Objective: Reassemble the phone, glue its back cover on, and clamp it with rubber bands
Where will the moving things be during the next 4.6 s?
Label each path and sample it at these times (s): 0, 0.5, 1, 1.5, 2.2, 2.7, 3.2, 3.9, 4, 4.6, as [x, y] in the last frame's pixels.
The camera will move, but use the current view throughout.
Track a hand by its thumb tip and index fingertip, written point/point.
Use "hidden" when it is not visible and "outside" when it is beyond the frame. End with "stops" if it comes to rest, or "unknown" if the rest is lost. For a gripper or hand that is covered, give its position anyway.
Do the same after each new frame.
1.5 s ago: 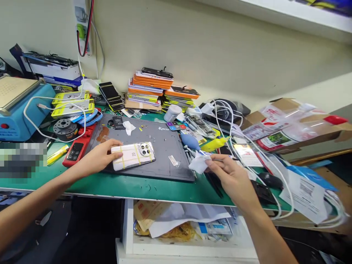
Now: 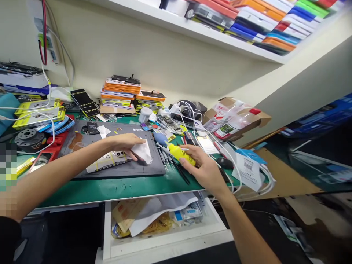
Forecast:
white phone with rubber bands: [108, 161] [108, 161] [108, 161] [108, 161] [108, 161] [108, 161] [109, 161] [113, 152] [113, 154] [114, 157]
white cleaning cloth: [142, 151] [145, 152] [145, 152] [138, 149] [117, 162] [142, 161] [146, 158] [140, 152] [132, 156] [122, 157]
yellow squeeze bottle: [180, 154] [171, 159] [172, 161] [195, 137] [179, 140] stops
left hand: [148, 143]/[146, 152] [148, 138]/[149, 153] [149, 138]/[150, 153] [145, 143]/[141, 149] [117, 163]/[118, 164] [112, 157]/[117, 146] [98, 172]/[89, 157] [118, 156]/[112, 134] [120, 159]/[112, 136] [120, 163]/[118, 154]
right hand: [180, 157]/[180, 147] [170, 162]/[165, 153] [171, 163]/[167, 155] [192, 138]/[194, 131] [181, 130]/[188, 129] [145, 156]/[145, 153] [152, 155]/[149, 148] [146, 152]/[145, 150] [139, 154]/[131, 154] [126, 157]/[124, 154]

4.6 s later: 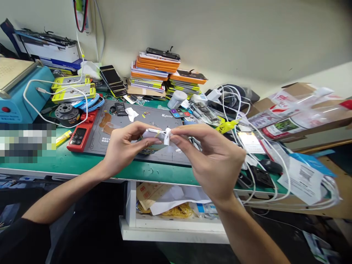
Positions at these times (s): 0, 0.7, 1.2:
white cleaning cloth: [167, 136] [167, 138] [160, 140]
left hand: [164, 143]/[158, 133] [168, 146]/[159, 138] [166, 143]/[163, 139]
right hand: [171, 137]/[172, 133] [170, 136]/[169, 142] [163, 135]/[162, 139]

